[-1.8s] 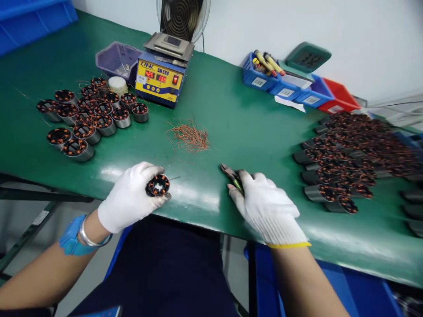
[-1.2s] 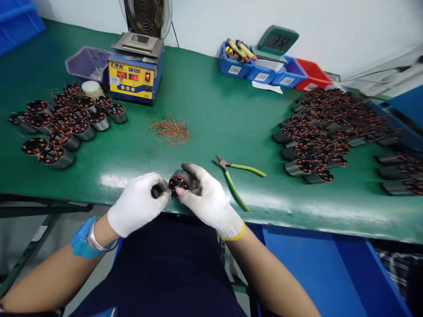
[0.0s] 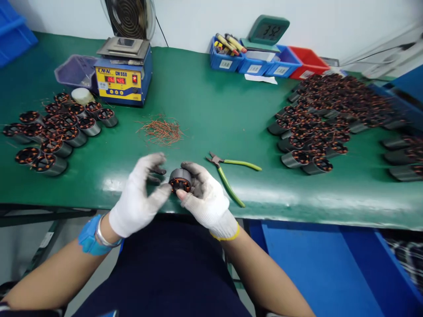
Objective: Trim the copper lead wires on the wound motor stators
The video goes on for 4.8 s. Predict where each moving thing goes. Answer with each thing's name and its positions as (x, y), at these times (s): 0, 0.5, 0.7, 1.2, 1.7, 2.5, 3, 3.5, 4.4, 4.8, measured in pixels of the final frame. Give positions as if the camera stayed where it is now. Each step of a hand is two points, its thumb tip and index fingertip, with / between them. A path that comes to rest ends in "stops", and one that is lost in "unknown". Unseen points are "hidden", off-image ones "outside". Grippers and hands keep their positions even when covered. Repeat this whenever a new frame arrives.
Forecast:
green-handled cutting pliers: (229, 172) (229, 172) (229, 172) (229, 172) (229, 172) (229, 172) (229, 172) (229, 172) (231, 173) (190, 166)
copper-wound motor stator: (180, 181) (182, 180) (183, 177) (186, 175) (185, 174) (149, 188) (148, 187) (148, 187) (145, 185) (145, 185)
left hand: (167, 180)/(161, 166) (159, 172)/(155, 177) (160, 192)/(154, 202) (141, 164)/(148, 175) unknown
right hand: (176, 192)/(181, 166) (176, 191)/(181, 167) (183, 183)/(186, 163) (183, 181)/(186, 162) (181, 173)/(183, 158) (143, 199)/(153, 181) (140, 199)/(153, 182) (139, 199)/(152, 182) (239, 184)/(242, 174) (196, 172)/(182, 152)

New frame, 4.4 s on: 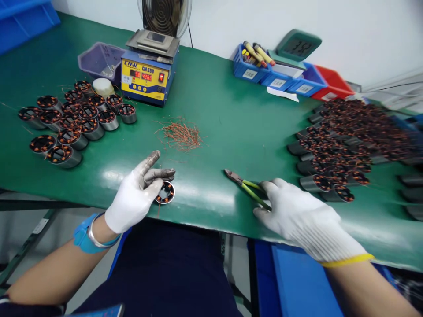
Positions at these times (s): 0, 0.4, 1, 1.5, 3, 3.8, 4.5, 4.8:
green-handled cutting pliers: (248, 188) (212, 177) (184, 176) (188, 167) (168, 206) (269, 185) (276, 191) (276, 191)
copper-wound motor stator: (63, 156) (63, 156) (63, 156) (63, 156) (63, 156) (114, 182) (168, 189) (167, 190)
left hand: (169, 178)/(157, 153) (167, 179)/(158, 152) (166, 179)/(159, 153) (165, 180)/(159, 154) (124, 167)/(113, 146) (126, 178)/(106, 155) (178, 194)/(172, 166) (175, 192)/(170, 159)
right hand: (257, 202)/(260, 191) (218, 185)/(204, 162) (194, 183)/(181, 166) (191, 171)/(179, 155) (173, 204)/(166, 197) (254, 189)/(258, 171) (188, 179)/(192, 188) (177, 176)/(177, 178)

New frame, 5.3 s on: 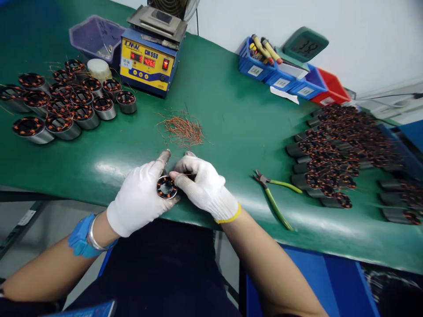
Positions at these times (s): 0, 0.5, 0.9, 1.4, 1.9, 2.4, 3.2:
left hand: (176, 190)/(169, 151) (171, 191)/(169, 152) (169, 190)/(166, 150) (169, 193)/(170, 162) (171, 192)/(174, 169) (168, 189)/(172, 180) (170, 190)/(175, 188)
right hand: (173, 173)/(177, 180) (186, 174)/(189, 180) (182, 185)/(173, 167) (177, 193)/(174, 184) (180, 191)/(175, 190) (180, 194)/(185, 174) (193, 179)/(192, 194)

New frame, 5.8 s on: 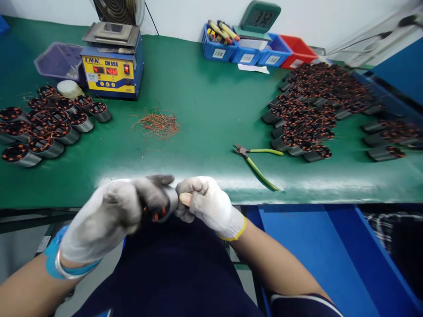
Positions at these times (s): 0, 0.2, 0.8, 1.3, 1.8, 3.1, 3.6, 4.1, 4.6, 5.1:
green-handled cutting pliers: (256, 160) (256, 160) (256, 160) (256, 160) hidden (172, 181) (172, 180) (172, 167) (185, 169) (187, 169)
copper-wound motor stator: (163, 203) (158, 205) (150, 181) (130, 167) (128, 165) (128, 164) (127, 164) (144, 186) (168, 174) (170, 174)
left hand: (143, 194)/(156, 200) (167, 205)/(173, 190) (159, 185)/(155, 165) (138, 169)/(135, 164) (137, 163)/(133, 170) (138, 162)/(138, 167) (139, 162)/(137, 165) (150, 188)/(153, 169) (154, 193)/(139, 187) (159, 188)/(147, 186)
right hand: (178, 199)/(181, 207) (173, 202)/(178, 210) (168, 176)/(163, 169) (255, 166)/(262, 161) unknown

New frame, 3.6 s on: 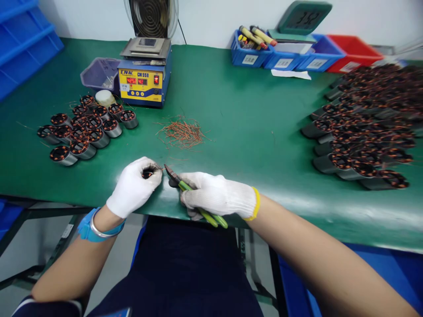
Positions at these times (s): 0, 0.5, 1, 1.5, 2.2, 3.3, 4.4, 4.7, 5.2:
green-handled cutting pliers: (193, 195) (196, 182) (211, 186) (212, 186) (212, 186) (218, 189) (165, 215) (166, 215) (199, 176)
copper-wound motor stator: (149, 173) (164, 196) (190, 188) (193, 189) (193, 187) (195, 184) (161, 186) stops
left hand: (161, 172)/(158, 174) (169, 200)/(174, 180) (175, 208)/(160, 199) (181, 203)/(169, 198) (177, 189)/(169, 198) unknown
right hand: (181, 204)/(176, 194) (177, 189)/(178, 177) (191, 194)/(190, 171) (193, 196)/(191, 170) (192, 193)/(190, 171) (194, 183)/(196, 171) (175, 218)/(157, 202) (178, 220)/(157, 202) (207, 185)/(196, 168)

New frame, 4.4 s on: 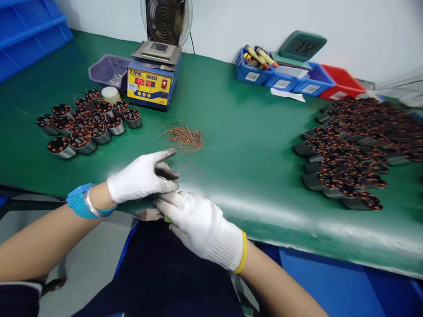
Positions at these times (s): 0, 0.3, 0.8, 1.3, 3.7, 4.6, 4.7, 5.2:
green-handled cutting pliers: (164, 217) (164, 218) (199, 182) (194, 180) (299, 190) (274, 192) stops
copper-wound motor stator: (116, 125) (116, 125) (116, 125) (116, 125) (120, 131) (167, 195) stops
left hand: (178, 184)/(174, 151) (152, 143)/(139, 120) (174, 174)/(168, 147) (171, 176)/(171, 147) (126, 136)/(121, 138) (178, 201)/(162, 154) stops
right hand: (171, 221)/(155, 203) (174, 223)/(155, 203) (205, 191)/(195, 173) (198, 185)/(189, 171) (281, 188)/(282, 184) (181, 186)/(182, 189) (185, 186)/(187, 190) (176, 183)/(181, 172)

